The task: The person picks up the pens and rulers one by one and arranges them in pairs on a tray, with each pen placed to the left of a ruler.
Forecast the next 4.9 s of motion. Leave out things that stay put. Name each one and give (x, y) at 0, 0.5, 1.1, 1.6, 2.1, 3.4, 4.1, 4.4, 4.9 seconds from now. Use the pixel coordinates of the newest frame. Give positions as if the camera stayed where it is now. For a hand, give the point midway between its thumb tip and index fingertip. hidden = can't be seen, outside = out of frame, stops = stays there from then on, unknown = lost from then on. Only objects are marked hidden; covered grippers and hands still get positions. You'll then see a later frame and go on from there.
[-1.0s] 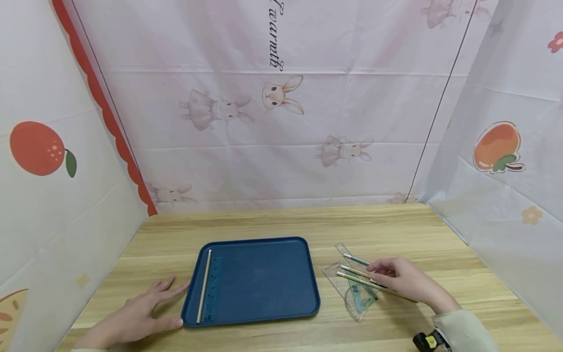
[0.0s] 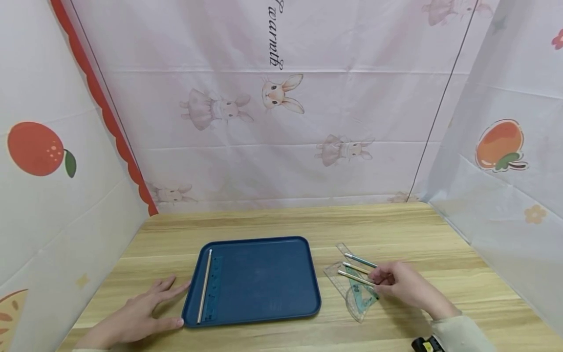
wooden pencil: (374, 285) (374, 285) (374, 285) (372, 279) (363, 276) (315, 267) (292, 268) (285, 268) (272, 270)
right hand: (368, 286) (370, 288) (367, 288) (361, 278) (350, 268) (306, 258) (284, 257) (276, 256) (263, 260)

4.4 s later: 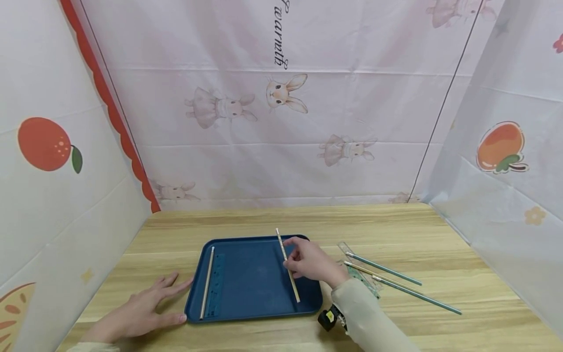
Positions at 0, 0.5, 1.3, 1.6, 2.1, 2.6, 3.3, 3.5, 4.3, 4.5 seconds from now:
wooden pencil: (288, 265) (275, 267) (249, 272) (243, 272) (234, 274) (231, 274) (227, 278) stops
right hand: (278, 254) (266, 257) (242, 260) (235, 260) (227, 261) (225, 260) (221, 264) (221, 264) (222, 266) (225, 266)

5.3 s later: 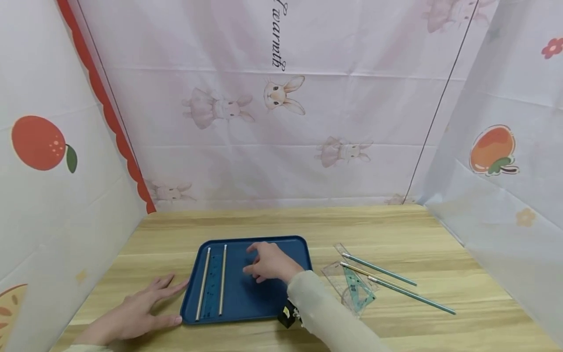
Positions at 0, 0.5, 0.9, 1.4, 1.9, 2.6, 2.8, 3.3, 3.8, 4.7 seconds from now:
right hand: (240, 261) (259, 259) (276, 262) (292, 266) (307, 270) (329, 274) (334, 276) (342, 282) (347, 289) (355, 293)

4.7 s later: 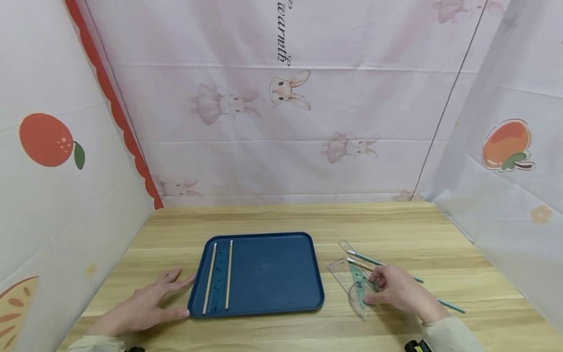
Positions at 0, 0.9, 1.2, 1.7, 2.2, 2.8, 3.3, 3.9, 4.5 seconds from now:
clear semicircular protractor: (356, 301) (357, 297) (357, 290) (357, 285) (355, 281) (349, 274) (338, 269) (325, 264) (308, 260)
right hand: (362, 290) (360, 285) (357, 278) (354, 271) (354, 268) (346, 261) (334, 257) (322, 251) (308, 247)

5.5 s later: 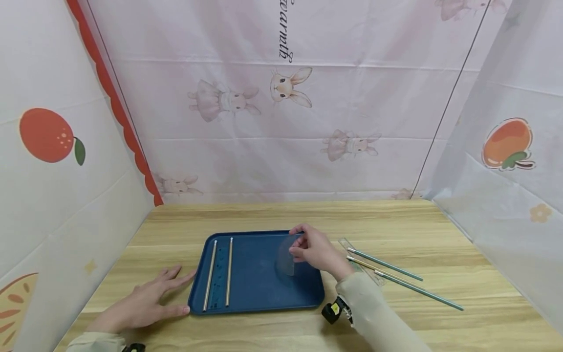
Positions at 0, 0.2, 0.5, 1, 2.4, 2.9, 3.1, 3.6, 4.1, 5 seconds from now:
clear semicircular protractor: (286, 255) (281, 255) (276, 255) (266, 256) (248, 266) (243, 272) stops
right hand: (286, 242) (281, 242) (274, 242) (265, 243) (247, 254) (244, 260) (244, 262) (244, 264) stops

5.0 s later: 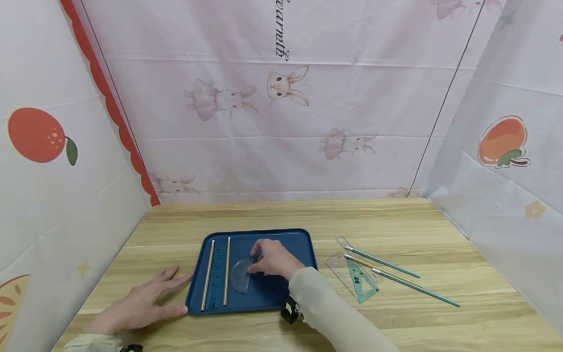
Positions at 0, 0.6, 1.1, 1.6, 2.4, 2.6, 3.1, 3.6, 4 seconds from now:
right hand: (246, 264) (251, 264) (256, 262) (262, 262) (278, 262) (283, 262) (300, 260) (315, 258) (329, 258)

